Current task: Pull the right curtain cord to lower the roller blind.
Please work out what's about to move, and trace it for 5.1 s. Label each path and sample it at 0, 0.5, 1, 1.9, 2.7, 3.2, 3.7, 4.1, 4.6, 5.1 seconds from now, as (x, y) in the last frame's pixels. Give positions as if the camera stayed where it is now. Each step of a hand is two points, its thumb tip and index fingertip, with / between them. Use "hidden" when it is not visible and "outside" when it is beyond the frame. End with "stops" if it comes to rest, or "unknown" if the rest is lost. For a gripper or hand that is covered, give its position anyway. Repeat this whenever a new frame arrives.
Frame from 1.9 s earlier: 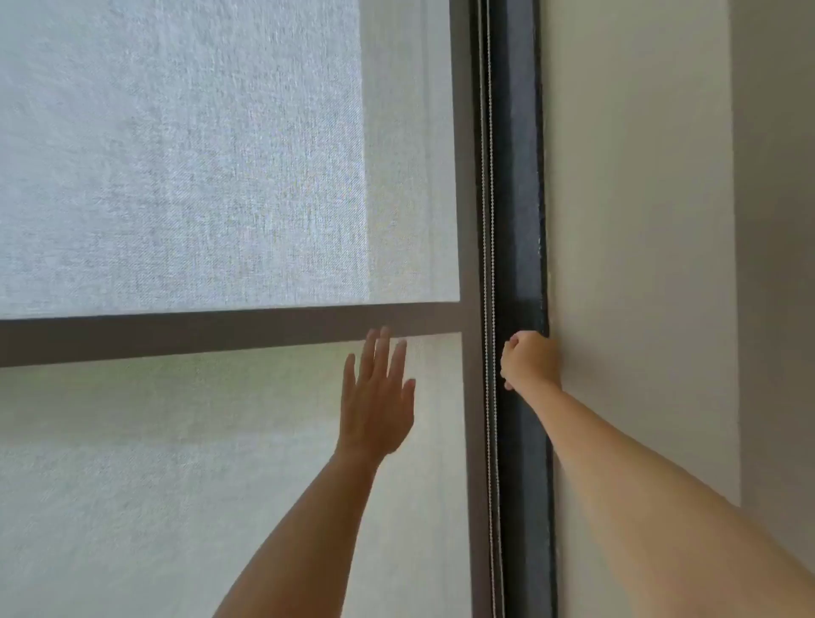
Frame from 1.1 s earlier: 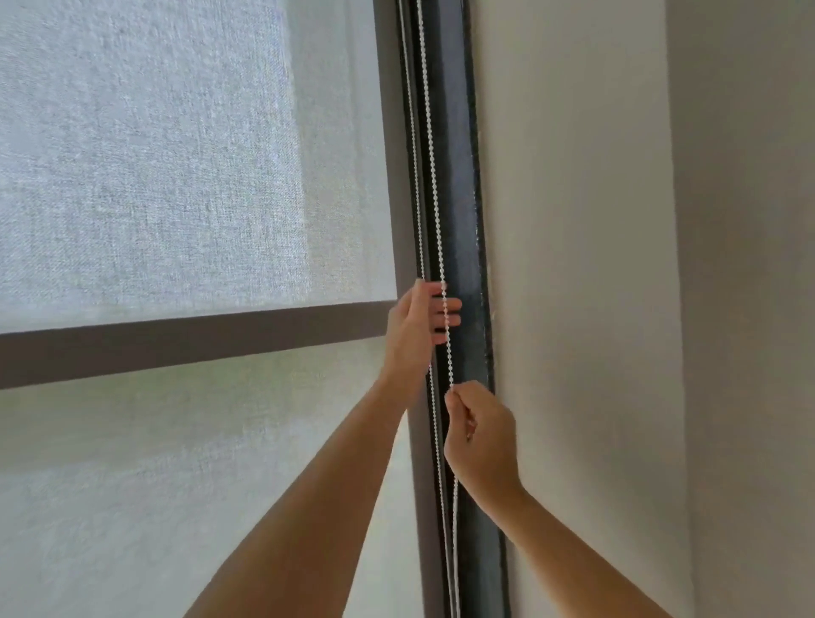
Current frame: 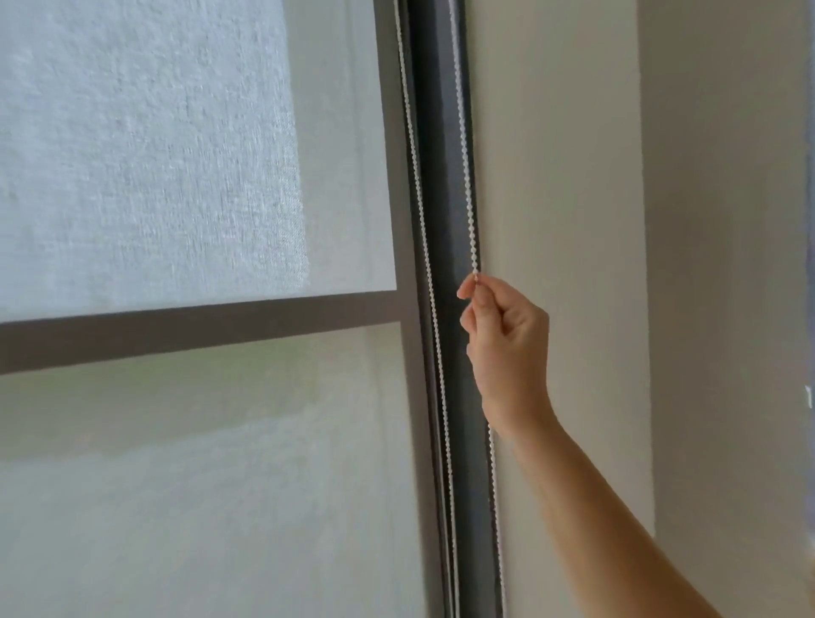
white beaded blind cord: hidden (474, 348) (403, 321) (462, 363) (474, 363) (483, 363) (484, 355) (512, 370) (452, 369) (420, 344)
grey woven roller blind: hidden (194, 333) (189, 345) (197, 378) (189, 357) (182, 341) (180, 327) (184, 300) (185, 254) (161, 237)

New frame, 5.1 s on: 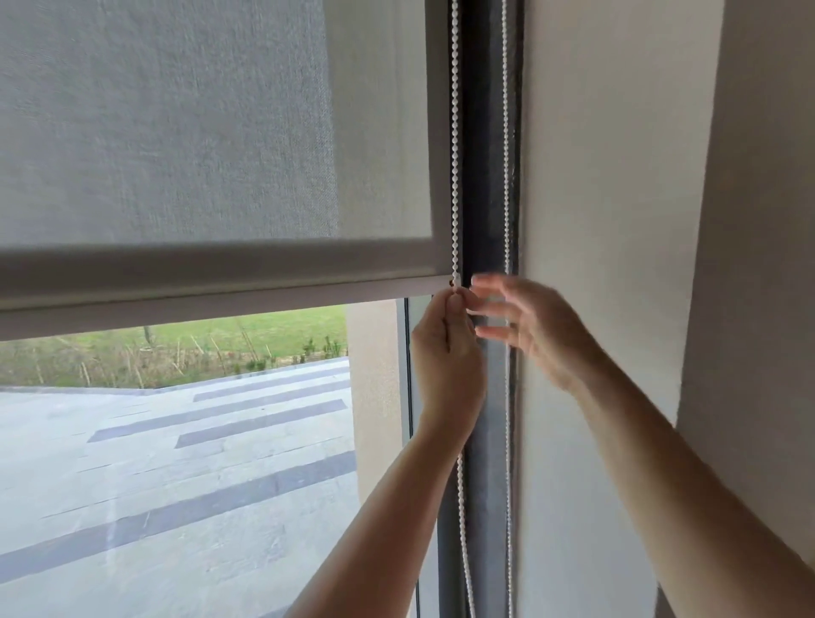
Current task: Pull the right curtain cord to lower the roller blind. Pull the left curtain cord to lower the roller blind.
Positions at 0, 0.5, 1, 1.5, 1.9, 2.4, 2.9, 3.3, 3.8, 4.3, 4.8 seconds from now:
white beaded blind cord: (456, 287) (486, 287) (515, 290) (515, 310) (516, 333) (504, 315) (461, 305) (461, 305) hidden hidden hidden
grey woven roller blind: (224, 159) (234, 167) (224, 163) (219, 150) (212, 140) (189, 125) outside stops
left hand: (453, 300)/(483, 311) (469, 315)/(496, 336) (492, 336)/(519, 359) (487, 366)/(517, 385) (490, 409)/(522, 428) (497, 387)/(529, 406) (387, 340)/(364, 296) (116, 402)/(96, 374) outside unknown
right hand: (498, 288)/(469, 284) (496, 104)/(487, 92) (523, 126)/(518, 113) (524, 158)/(522, 151) (521, 206)/(519, 201) (507, 193)/(486, 189) (486, 181)/(492, 141) (274, 283)/(250, 278) outside outside unknown

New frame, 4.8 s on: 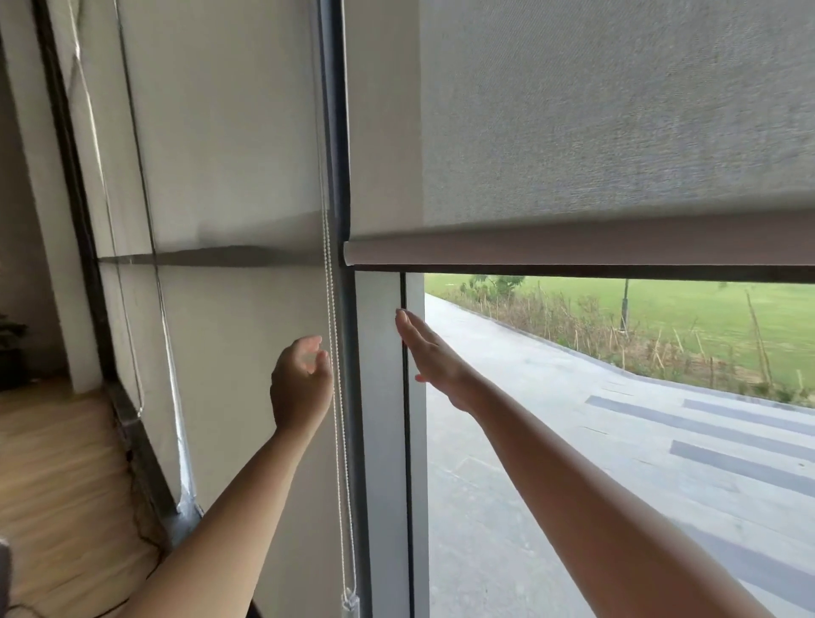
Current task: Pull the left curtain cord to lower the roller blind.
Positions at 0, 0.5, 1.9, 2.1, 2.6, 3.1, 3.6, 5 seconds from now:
beaded blind cord with clear weight: (334, 325) (308, 324) (202, 349) (254, 382) (285, 343) (337, 358) (292, 366) (383, 369)
grey roller blind: (236, 274) (236, 274) (172, 315) (185, 314) (201, 309) (240, 310) (206, 310) (229, 248)
left hand: (318, 353)/(319, 338) (315, 327)/(332, 330) (228, 446)/(243, 477) (248, 518)/(269, 539) (256, 276)/(268, 274) (316, 489)/(299, 508) (307, 530)/(337, 523) outside
right hand: (397, 315)/(396, 307) (357, 318)/(376, 312) (206, 217)/(161, 226) (255, 318)/(211, 327) (309, 536)/(272, 545) (307, 398)/(312, 384) (307, 272)/(279, 273) (277, 302)/(249, 307)

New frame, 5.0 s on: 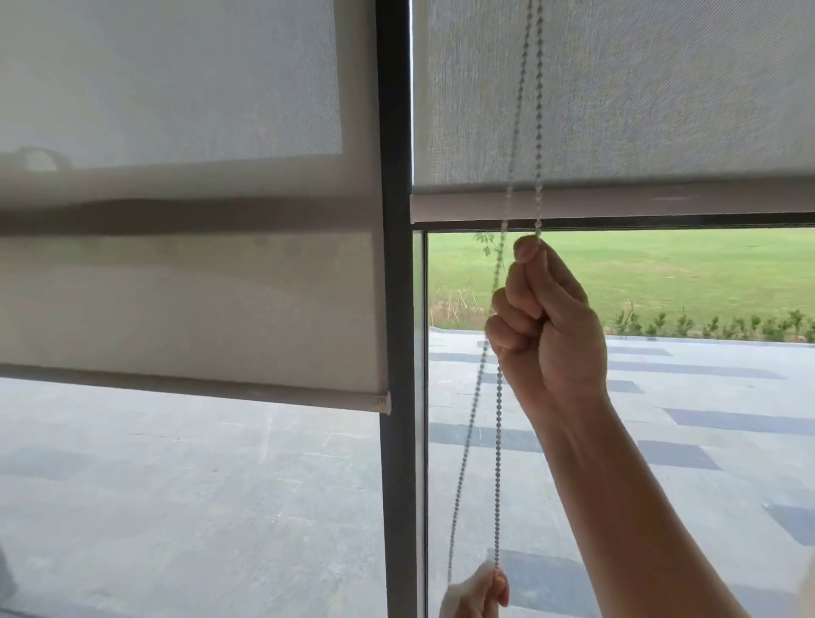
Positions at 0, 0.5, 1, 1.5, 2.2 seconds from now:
beaded blind cord with clear weight: (503, 331) (524, 328) (466, 309) (487, 271) (480, 295)
grey roller blind: (191, 198) (208, 177) (194, 121) (181, 91) (170, 80)
left hand: outside (516, 403)/(531, 348) (455, 256)/(479, 261) (474, 288)/(496, 309) (464, 347)/(486, 358)
right hand: (518, 256)/(512, 262) (514, 448)/(509, 467) (467, 514)/(458, 526) (488, 119)/(461, 113) (471, 188)/(451, 185)

